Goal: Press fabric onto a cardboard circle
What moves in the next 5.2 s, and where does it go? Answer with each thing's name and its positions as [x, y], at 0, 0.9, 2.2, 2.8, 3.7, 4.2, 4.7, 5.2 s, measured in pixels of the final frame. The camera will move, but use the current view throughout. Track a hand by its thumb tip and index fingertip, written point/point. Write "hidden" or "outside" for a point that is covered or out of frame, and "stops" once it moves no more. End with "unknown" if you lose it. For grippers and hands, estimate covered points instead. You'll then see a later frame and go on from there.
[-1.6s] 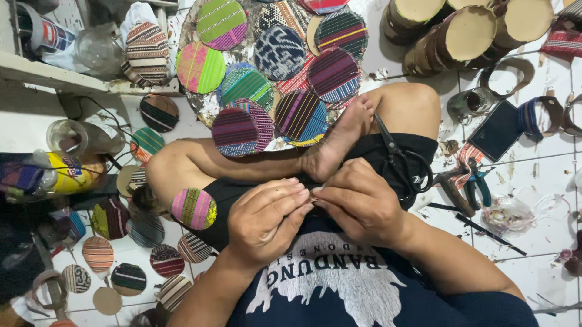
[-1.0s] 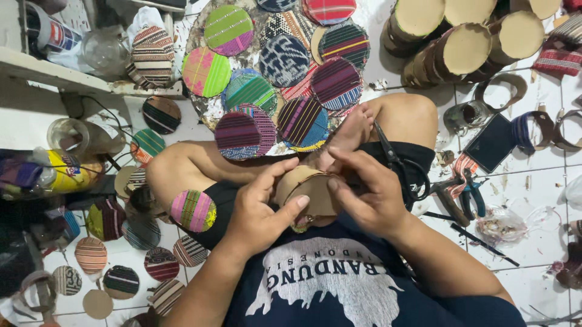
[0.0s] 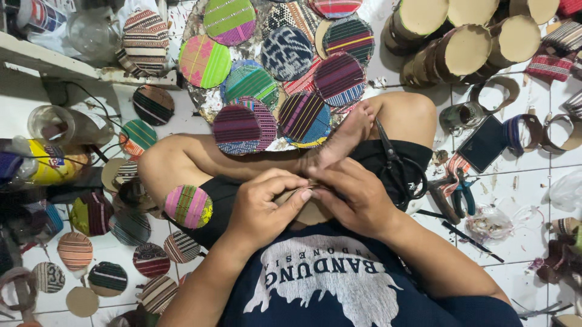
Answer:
cardboard circle with brown fabric rim: [309, 202] [299, 213] [306, 199] [303, 200] [297, 204] [306, 211] [310, 213] [311, 212]
left hand: [310, 192]/[308, 183] [270, 178]/[282, 180] [281, 206]/[275, 184] [285, 204]/[282, 182] [287, 199]/[280, 180] [299, 206]/[288, 183] [303, 214]/[290, 189] [295, 207]/[288, 193]
right hand: [311, 187]/[309, 174] [307, 192]/[302, 169] [321, 185]/[331, 180] [313, 189]/[315, 172] [308, 188]/[300, 177] [313, 200]/[314, 193] [320, 202]/[311, 189] [319, 196]/[310, 187]

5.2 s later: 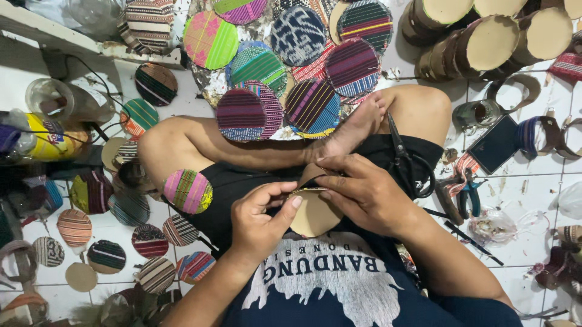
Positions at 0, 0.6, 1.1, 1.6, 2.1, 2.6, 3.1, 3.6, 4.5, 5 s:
cardboard circle with brown fabric rim: [314, 207] [310, 207] [310, 204] [309, 207] [307, 206] [304, 208] [300, 206] [299, 209] [309, 211] [308, 211]
left hand: [298, 200]/[291, 185] [296, 195]/[290, 186] [298, 192]/[292, 182] [292, 189]/[288, 187] [292, 193]/[287, 194] [291, 195]/[285, 198] [285, 193]/[279, 196] [283, 200]/[276, 198] [296, 199]/[287, 181] [295, 195]/[288, 186]
right hand: [324, 191]/[315, 181] [316, 190]/[312, 182] [316, 187]/[317, 183] [312, 189]/[312, 183] [312, 185]/[312, 179] [310, 182]/[313, 176] [311, 190]/[310, 176] [308, 192]/[304, 186] [315, 189]/[319, 187] [312, 192]/[316, 189]

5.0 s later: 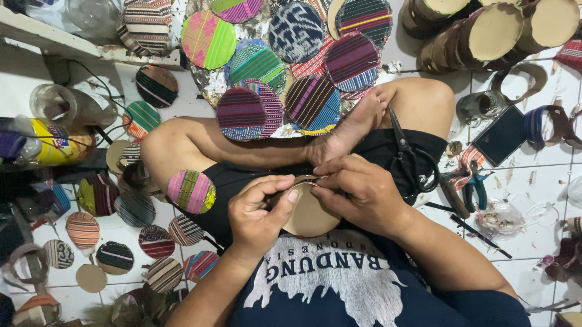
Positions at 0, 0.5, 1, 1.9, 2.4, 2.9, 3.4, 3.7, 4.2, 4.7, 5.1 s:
cardboard circle with brown fabric rim: [309, 208] [307, 208] [305, 207] [300, 206] [302, 206] [302, 195] [319, 216] [317, 212] [320, 214] [321, 217] [324, 219]
left hand: [296, 193]/[288, 183] [297, 190]/[290, 188] [298, 188]/[290, 188] [297, 190]/[294, 171] [301, 189]/[301, 183] [295, 182]/[291, 180] [307, 198]/[305, 179] [303, 198]/[302, 178] [306, 200]/[304, 184] [309, 202]/[306, 187] [316, 205]/[314, 190]
right hand: [313, 189]/[316, 186] [309, 189]/[312, 187] [310, 189]/[316, 183] [307, 187]/[311, 184] [308, 188]/[313, 186] [312, 183]/[321, 179] [317, 193]/[318, 185] [325, 198]/[325, 168] [328, 199]/[331, 184] [332, 198]/[334, 194] [332, 199]/[331, 187]

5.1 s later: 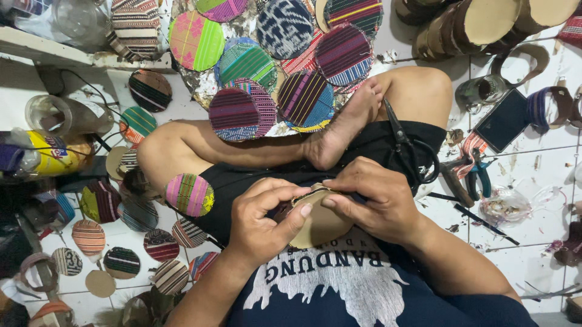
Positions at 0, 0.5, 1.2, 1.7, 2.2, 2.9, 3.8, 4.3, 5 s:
left hand: [309, 204]/[306, 189] [311, 208]/[304, 192] [312, 206]/[308, 197] [312, 207]/[312, 199] [316, 213]/[316, 205] [321, 226]/[323, 219] [294, 202]/[285, 178] [304, 202]/[300, 195] [311, 209]/[310, 203]
right hand: [325, 197]/[324, 185] [324, 203]/[322, 179] [326, 199]/[324, 193] [330, 203]/[330, 195] [330, 211]/[320, 190] [338, 230]/[332, 218] [322, 194]/[325, 178] [322, 204]/[318, 176] [327, 211]/[325, 201]

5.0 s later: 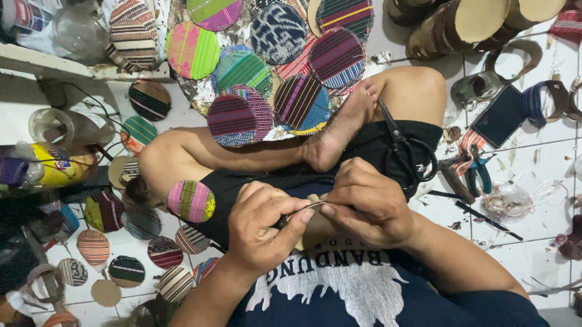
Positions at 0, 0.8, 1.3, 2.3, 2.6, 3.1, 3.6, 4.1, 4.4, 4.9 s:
cardboard circle with brown fabric rim: [316, 222] [314, 193] [309, 198] [316, 197] [310, 184] [306, 190] [305, 197] [311, 205] [311, 198] [320, 192]
left hand: [309, 210]/[307, 205] [307, 198]/[304, 183] [310, 197]/[307, 183] [314, 211]/[314, 206] [283, 179]/[283, 173] [276, 189]/[274, 151] [279, 194]/[281, 165] [277, 184]/[285, 170] [282, 176]/[290, 165] [282, 173]/[292, 167]
right hand: [324, 212]/[322, 202] [332, 186]/[323, 175] [324, 197]/[314, 180] [322, 210]/[318, 199] [305, 194]/[334, 123] [322, 180]/[320, 143] [321, 187]/[317, 161] [322, 198]/[317, 177] [321, 189]/[316, 160] [321, 169]/[314, 157]

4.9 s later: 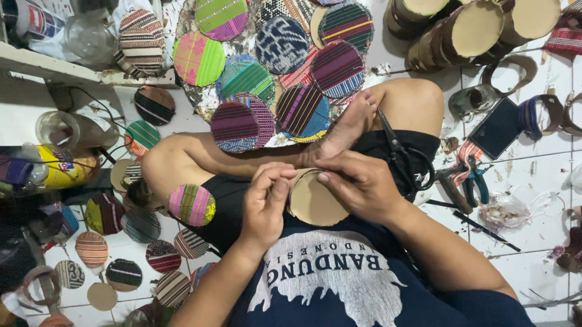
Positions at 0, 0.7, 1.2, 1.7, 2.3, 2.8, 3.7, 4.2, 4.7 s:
cardboard circle with brown fabric rim: [318, 197] [317, 215] [320, 219] [317, 219] [319, 227] [319, 231] [325, 232] [327, 238] [325, 222]
left hand: [282, 178]/[292, 172] [306, 200]/[303, 183] [308, 204]/[308, 192] [306, 203]/[300, 187] [308, 214]/[303, 202] [310, 217]/[303, 205] [319, 223]/[315, 199] [321, 222]/[324, 210] [321, 217]/[323, 205]
right hand: [320, 175]/[313, 163] [319, 190]/[313, 182] [321, 198]/[317, 194] [323, 195]/[324, 186] [326, 208]/[326, 191] [325, 208]/[322, 201] [327, 209]/[325, 201] [331, 218]/[334, 213] [331, 217]/[329, 202]

